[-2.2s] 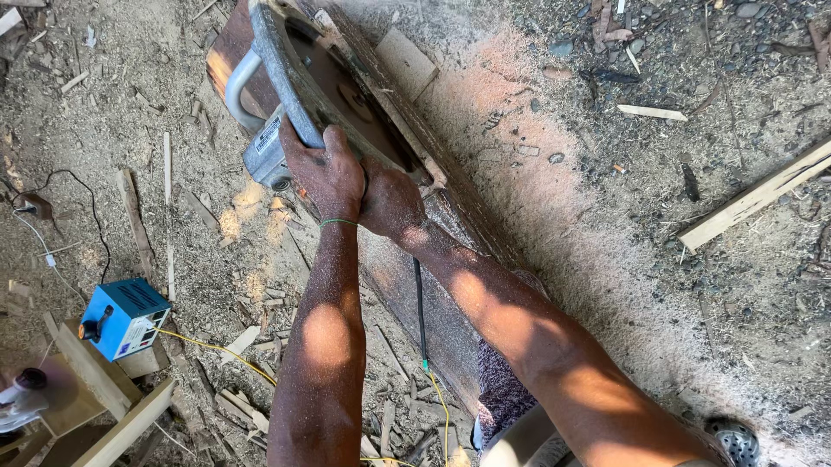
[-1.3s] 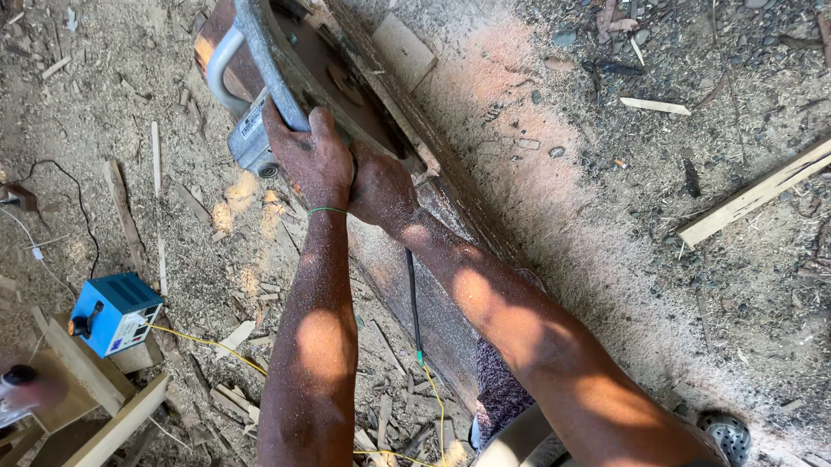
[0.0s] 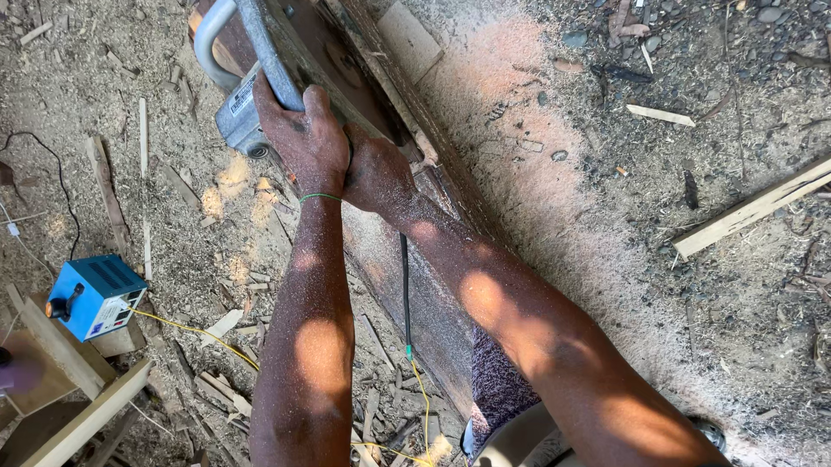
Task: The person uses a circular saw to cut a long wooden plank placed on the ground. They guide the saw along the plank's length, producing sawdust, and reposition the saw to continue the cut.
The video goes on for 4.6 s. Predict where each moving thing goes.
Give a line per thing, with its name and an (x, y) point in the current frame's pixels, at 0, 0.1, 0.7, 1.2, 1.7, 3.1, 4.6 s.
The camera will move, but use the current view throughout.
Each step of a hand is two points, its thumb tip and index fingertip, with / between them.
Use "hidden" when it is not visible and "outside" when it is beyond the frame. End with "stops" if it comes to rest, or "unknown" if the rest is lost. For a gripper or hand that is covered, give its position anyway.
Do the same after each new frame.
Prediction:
grey circular saw: (301, 70) (300, 71) (296, 67) (288, 61) (286, 58) (274, 65) (232, 101)
left hand: (314, 92)/(264, 63) (310, 91)/(257, 64) (309, 77)/(247, 54) (301, 72)/(242, 45) (298, 67)/(239, 43) (288, 45)/(260, 38) (301, 61)/(271, 67)
right hand: (318, 183)/(343, 143) (319, 182)/(342, 140) (313, 173)/(333, 126) (308, 165)/(329, 105) (302, 159)/(325, 96) (290, 151)/(316, 86) (292, 133)/(312, 119)

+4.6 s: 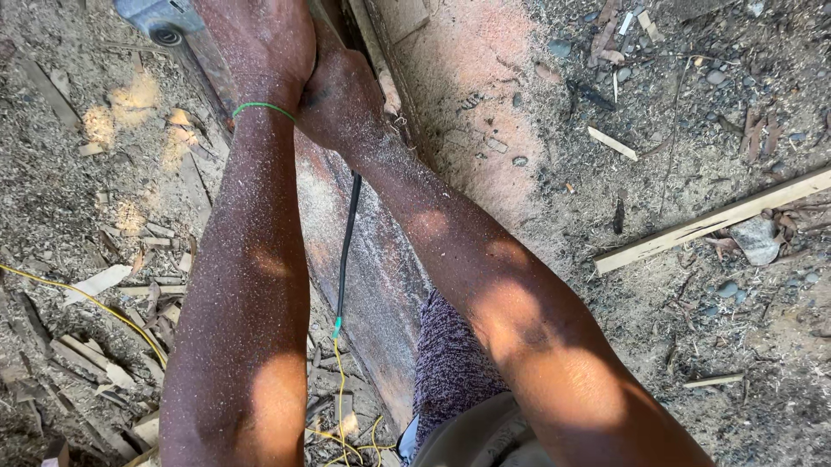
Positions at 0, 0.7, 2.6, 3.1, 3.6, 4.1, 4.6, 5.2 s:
grey circular saw: (175, 13) outside hidden hidden outside outside outside outside
right hand: (263, 84)/(290, 70) (256, 89)/(294, 35) unknown

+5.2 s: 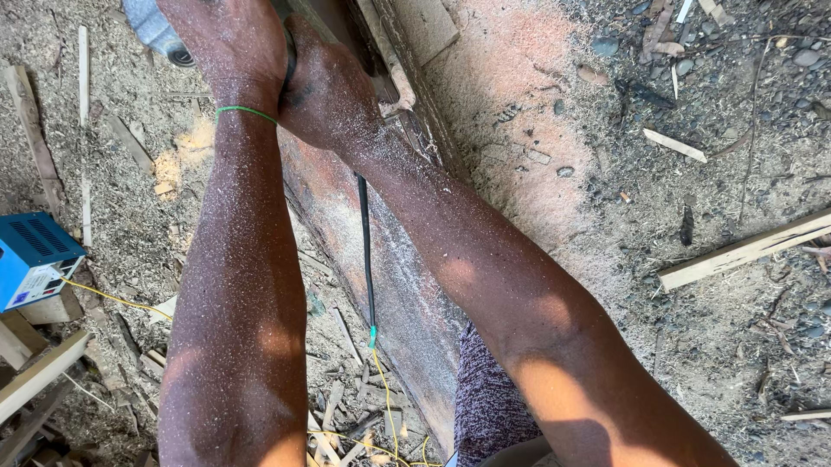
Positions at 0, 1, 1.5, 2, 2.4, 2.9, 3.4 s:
grey circular saw: (283, 16) (282, 16) (282, 20) (279, 4) outside outside outside
right hand: (251, 95)/(283, 29) (246, 85)/(269, 8) (244, 85)/(267, 20) (236, 68)/(259, 45) (236, 67)/(268, 53) (238, 63)/(256, 19) (233, 48)/(258, 9)

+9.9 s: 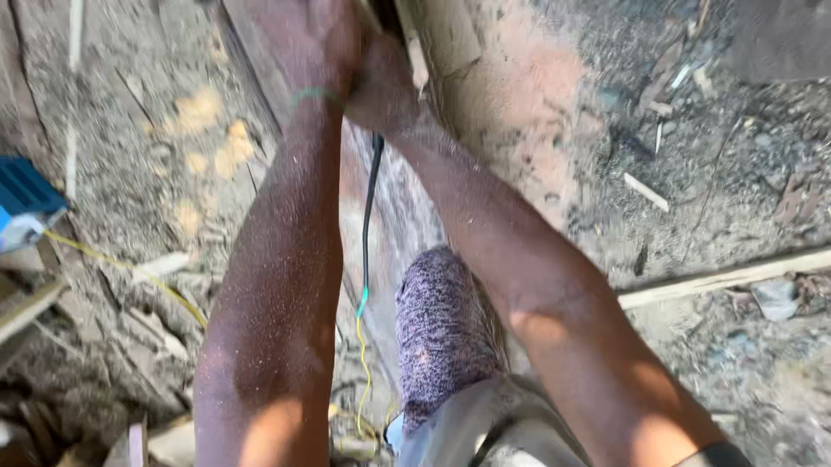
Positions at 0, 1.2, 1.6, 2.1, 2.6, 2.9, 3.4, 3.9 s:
grey circular saw: (370, 18) outside outside outside outside outside outside outside
right hand: (318, 88)/(338, 65) (317, 69)/(338, 46) (326, 68)/(347, 40) (321, 67)/(344, 32) (313, 65)/(338, 25) (311, 63)/(335, 17) (304, 48)/outside (301, 42)/outside

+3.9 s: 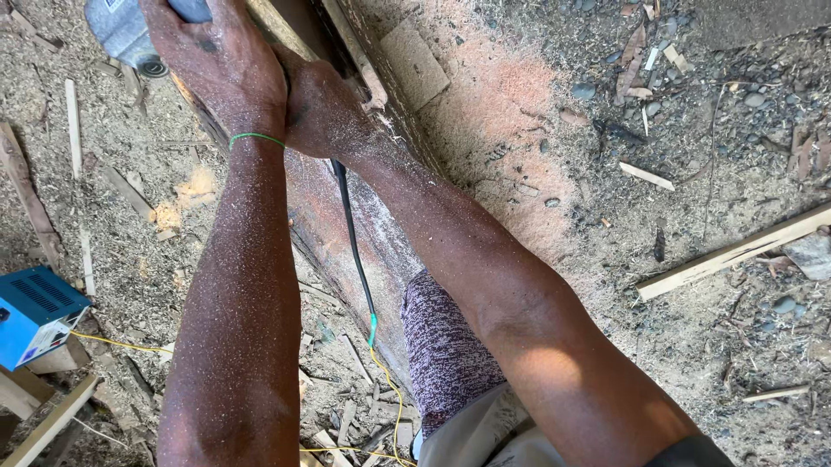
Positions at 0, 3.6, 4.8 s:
grey circular saw: (223, 18) (270, 17) outside
right hand: (256, 118)/(268, 52) (239, 81)/(263, 34) (216, 73)/(234, 13)

